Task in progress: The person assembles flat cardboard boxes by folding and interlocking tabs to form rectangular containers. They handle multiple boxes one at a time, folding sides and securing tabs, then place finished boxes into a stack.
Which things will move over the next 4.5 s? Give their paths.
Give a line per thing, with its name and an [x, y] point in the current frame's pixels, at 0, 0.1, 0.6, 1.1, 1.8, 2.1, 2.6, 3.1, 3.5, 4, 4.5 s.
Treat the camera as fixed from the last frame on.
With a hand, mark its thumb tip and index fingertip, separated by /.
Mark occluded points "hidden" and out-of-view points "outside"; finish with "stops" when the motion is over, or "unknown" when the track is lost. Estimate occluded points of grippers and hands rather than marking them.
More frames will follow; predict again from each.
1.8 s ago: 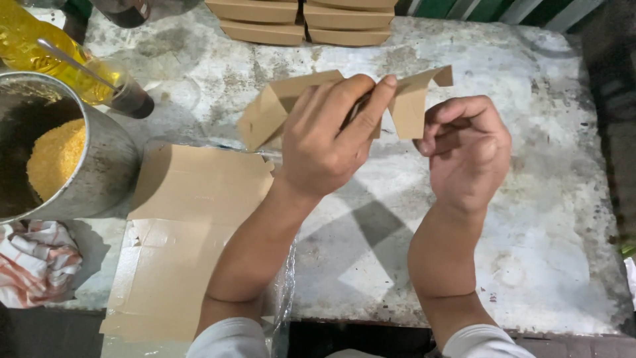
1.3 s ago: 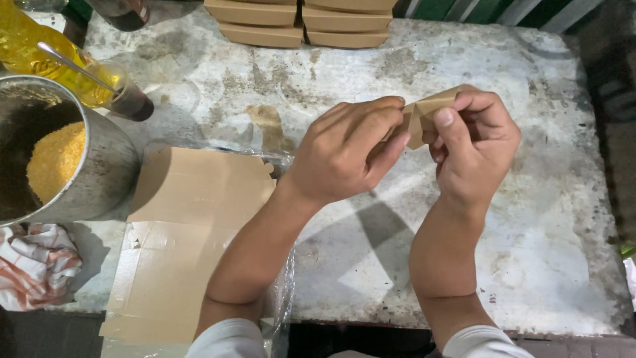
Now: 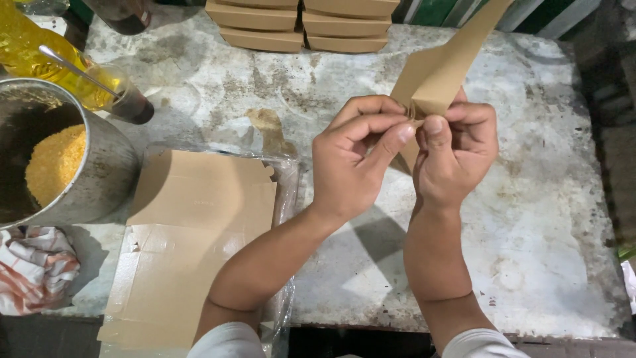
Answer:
brown cardboard food box: [432, 85] [437, 77] [398, 121] [422, 102] [430, 110] [430, 110] [434, 108] [402, 110] [424, 120] [434, 115] [417, 116]
left hand: [407, 131]/[409, 119] [409, 137]/[409, 122] [391, 113]/[391, 104] [406, 132]/[402, 128] [399, 123]/[401, 115] [410, 132]/[413, 122] [410, 135]/[416, 128] [408, 133]/[406, 124] [406, 135]/[405, 125] [407, 130]/[406, 120] [401, 122]/[398, 116]
right hand: [437, 116]/[445, 124] [438, 123]/[451, 129] [423, 114]/[437, 118] [428, 103]/[444, 106] [405, 128]/[419, 116] [410, 128]/[424, 130] [414, 125]/[442, 109] [421, 128]/[417, 119] [411, 117]/[416, 134] [457, 123]/[440, 120] [435, 115]/[445, 112]

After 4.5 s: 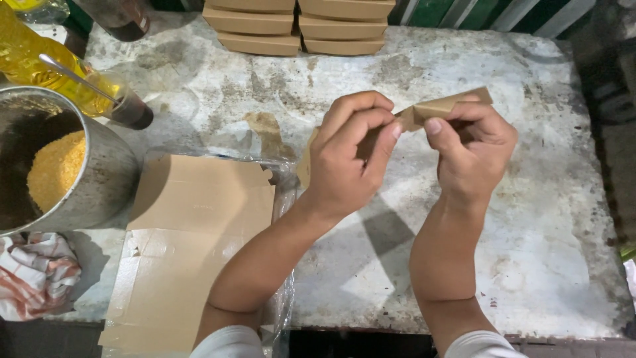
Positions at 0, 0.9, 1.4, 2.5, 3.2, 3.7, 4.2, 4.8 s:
brown cardboard food box: [412, 117] [410, 108] [407, 108] [392, 99] [417, 108] [399, 113] [407, 110] [419, 110]
left hand: [395, 124]/[393, 118] [392, 126]/[388, 121] [388, 133]/[383, 128] [407, 132]/[406, 134] [409, 137]/[410, 122] [409, 134]/[411, 128] [416, 152]/[419, 119] [439, 159]/[434, 118]
right hand: [431, 116]/[441, 113] [395, 123]/[415, 128] [393, 128]/[409, 137] [402, 132]/[419, 146] [404, 126]/[428, 132] [417, 128]/[428, 95] [420, 131]/[426, 101] [424, 128]/[426, 109]

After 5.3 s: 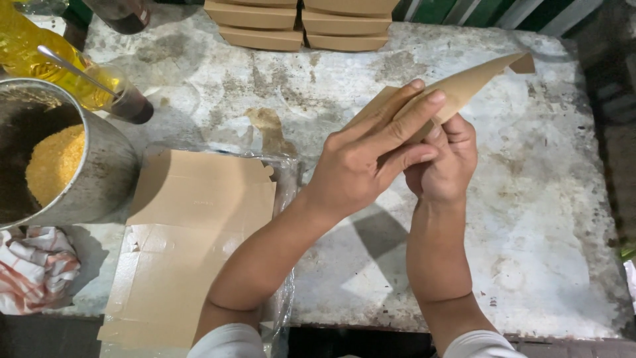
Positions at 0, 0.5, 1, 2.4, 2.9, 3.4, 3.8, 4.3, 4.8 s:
brown cardboard food box: [432, 101] [382, 84] [426, 150] [395, 192] [394, 200] [401, 193] [379, 130] [344, 122] [358, 128]
left hand: [435, 146]/[434, 101] [324, 73]/[301, 30] [338, 90]/[334, 53] [348, 153]/[390, 99] [371, 156]/[371, 174] [376, 140]/[351, 157] [312, 66]/[281, 44] [402, 130]/[374, 116] [360, 102]/[364, 102]
right hand: [435, 124]/[422, 107] [514, 120]/[531, 108] [559, 134]/[620, 30] [550, 194]/[513, 144] [589, 237]/[482, 184] [551, 190]/[500, 155] [447, 108]/[489, 67] [373, 131]/[400, 114] [403, 112]/[408, 113]

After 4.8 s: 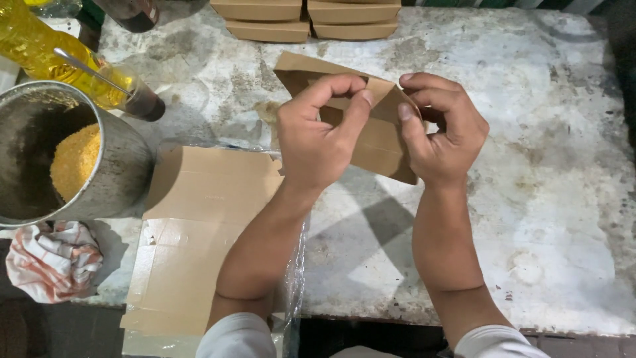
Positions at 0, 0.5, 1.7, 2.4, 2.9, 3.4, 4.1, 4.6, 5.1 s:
brown cardboard food box: [363, 119] [344, 97] [332, 113] [340, 120] [338, 91] [369, 139] [329, 121] [326, 126] [321, 115]
left hand: [364, 92]/[368, 92] [402, 102]/[393, 101] [414, 114]/[402, 116] [416, 122]/[420, 114] [398, 116]/[406, 113] [391, 116]/[381, 110] [407, 128]/[356, 135] [402, 130]/[364, 114] [409, 133]/[374, 118]
right hand: [410, 101]/[415, 102] [435, 113]/[440, 113] [439, 108]/[433, 111] [434, 109]/[434, 115] [436, 121]/[427, 117] [405, 120]/[435, 81] [423, 131]/[422, 100] [420, 130]/[412, 102] [416, 133]/[390, 97]

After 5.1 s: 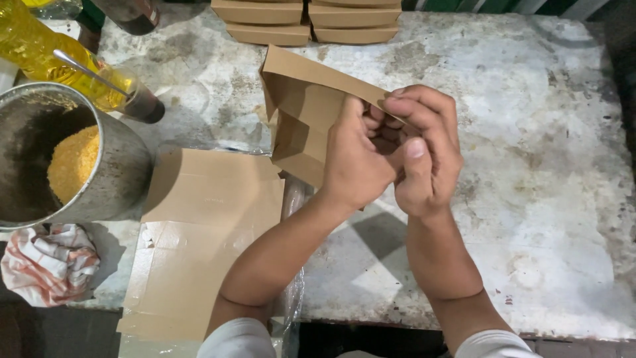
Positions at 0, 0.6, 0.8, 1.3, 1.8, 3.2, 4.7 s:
brown cardboard food box: [323, 119] [400, 126] [402, 142] [391, 102] [437, 71] [461, 66] [432, 51]
left hand: [410, 138]/[375, 123] [369, 129]/[351, 153] [390, 127]/[347, 50] [292, 59]/[274, 27] [357, 117]/[330, 59] [407, 158]/[423, 105] [385, 109]/[426, 99]
right hand: [418, 139]/[392, 102] [489, 112]/[501, 88] [500, 113]/[506, 97] [567, 130]/[536, 39] [506, 90]/[529, 48] [420, 142]/[457, 99] [449, 146]/[501, 77]

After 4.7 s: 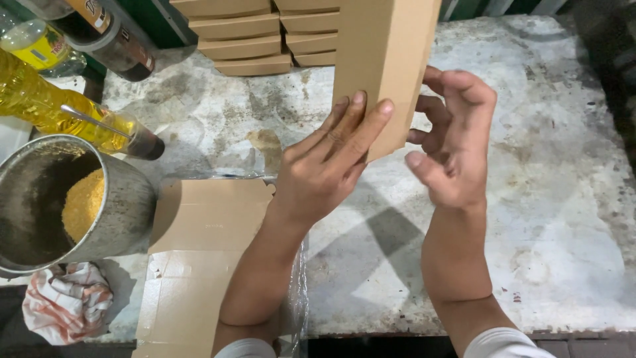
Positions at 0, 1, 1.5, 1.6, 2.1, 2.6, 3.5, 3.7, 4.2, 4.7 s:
brown cardboard food box: [383, 70] [383, 105] [256, 22] outside outside outside hidden hidden hidden hidden
flat brown cardboard box blank: [211, 271] [211, 271] [211, 271] [211, 271] [211, 271] [211, 271] [211, 271] [211, 271] [209, 257] [213, 266]
left hand: [354, 125]/[383, 113] [332, 179]/[323, 94] [195, 170]/[129, 109] [177, 219]/[135, 161] [209, 228]/[167, 151] [222, 237]/[182, 154] [262, 252]/[237, 223] [274, 300]/[231, 270] [267, 302]/[253, 296] [237, 304]/[237, 316]
right hand: [409, 153]/[447, 85] [451, 118]/[476, 74] [308, 44]/[317, 39] outside outside outside [409, 160]/[406, 157] [393, 168]/[391, 167] [387, 176]/[385, 173] [385, 179]/[383, 176]

